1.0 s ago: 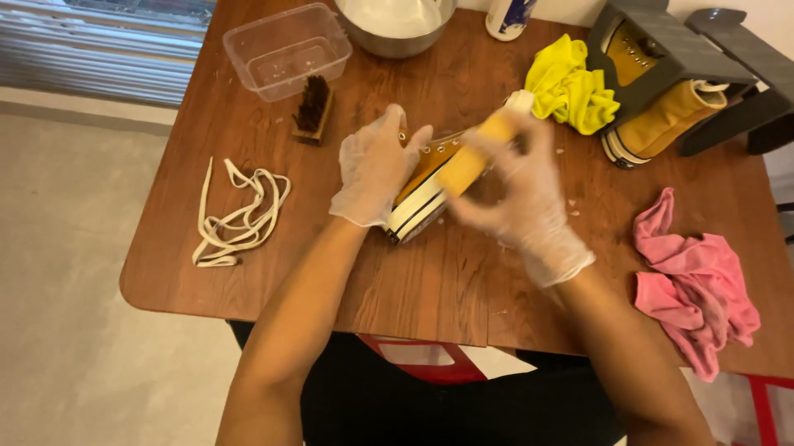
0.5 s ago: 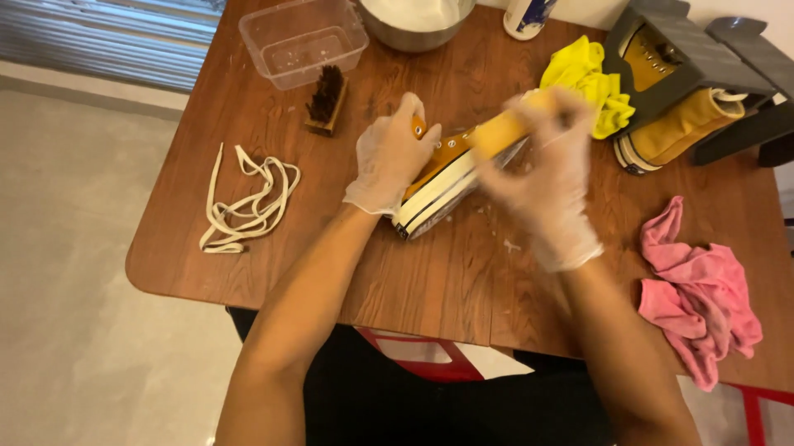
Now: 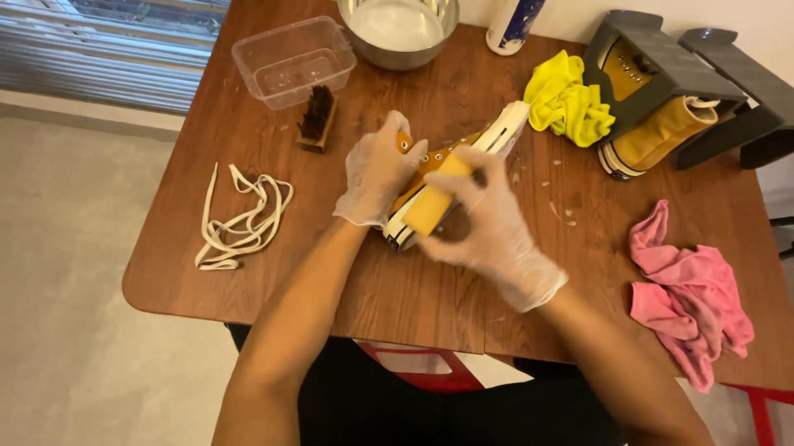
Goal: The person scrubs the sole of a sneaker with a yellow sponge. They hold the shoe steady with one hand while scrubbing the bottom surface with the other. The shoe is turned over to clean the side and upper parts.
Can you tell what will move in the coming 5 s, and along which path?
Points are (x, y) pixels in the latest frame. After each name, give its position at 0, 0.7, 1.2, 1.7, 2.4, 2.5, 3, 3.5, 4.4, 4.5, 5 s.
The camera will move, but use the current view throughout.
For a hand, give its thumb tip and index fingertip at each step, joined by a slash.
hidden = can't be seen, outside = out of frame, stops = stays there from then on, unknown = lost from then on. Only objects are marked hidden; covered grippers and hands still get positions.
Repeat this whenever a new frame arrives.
mustard high-top sneaker: (447, 164) (436, 184) (471, 154) (472, 149) (447, 163) (444, 168) (447, 177) stops
yellow wooden scrub brush with blue bristles: (439, 193) (488, 140) (421, 199) (428, 178) (439, 192) (454, 181) (514, 124) (547, 90) (536, 101) (535, 103) (527, 129)
right hand: (417, 242)/(425, 177) (453, 184)/(479, 117) (404, 242)/(409, 184) (409, 218)/(412, 153) (416, 231)/(432, 178) (430, 220)/(448, 166) (483, 147)/(514, 105) (515, 119)/(542, 79) (521, 142)/(562, 49) (515, 148)/(574, 55) (521, 160)/(545, 100)

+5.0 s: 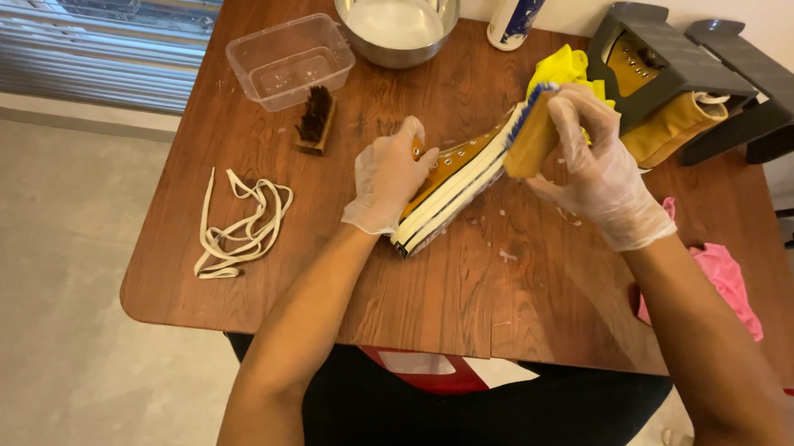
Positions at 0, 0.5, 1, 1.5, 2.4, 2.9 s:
yellow wooden scrub brush with blue bristles: (532, 131) (540, 117) (555, 90) (560, 92) (549, 87) (538, 115)
left hand: (433, 150)/(417, 149) (431, 148)/(412, 149) (434, 148)/(416, 149) (436, 137)/(421, 146) (444, 134)/(422, 138) (435, 133)/(421, 140)
right hand: (526, 162)/(551, 101) (513, 158)/(536, 85) (539, 121)/(559, 72) (540, 119)/(553, 78) (534, 113)/(544, 74) (521, 138)/(521, 99)

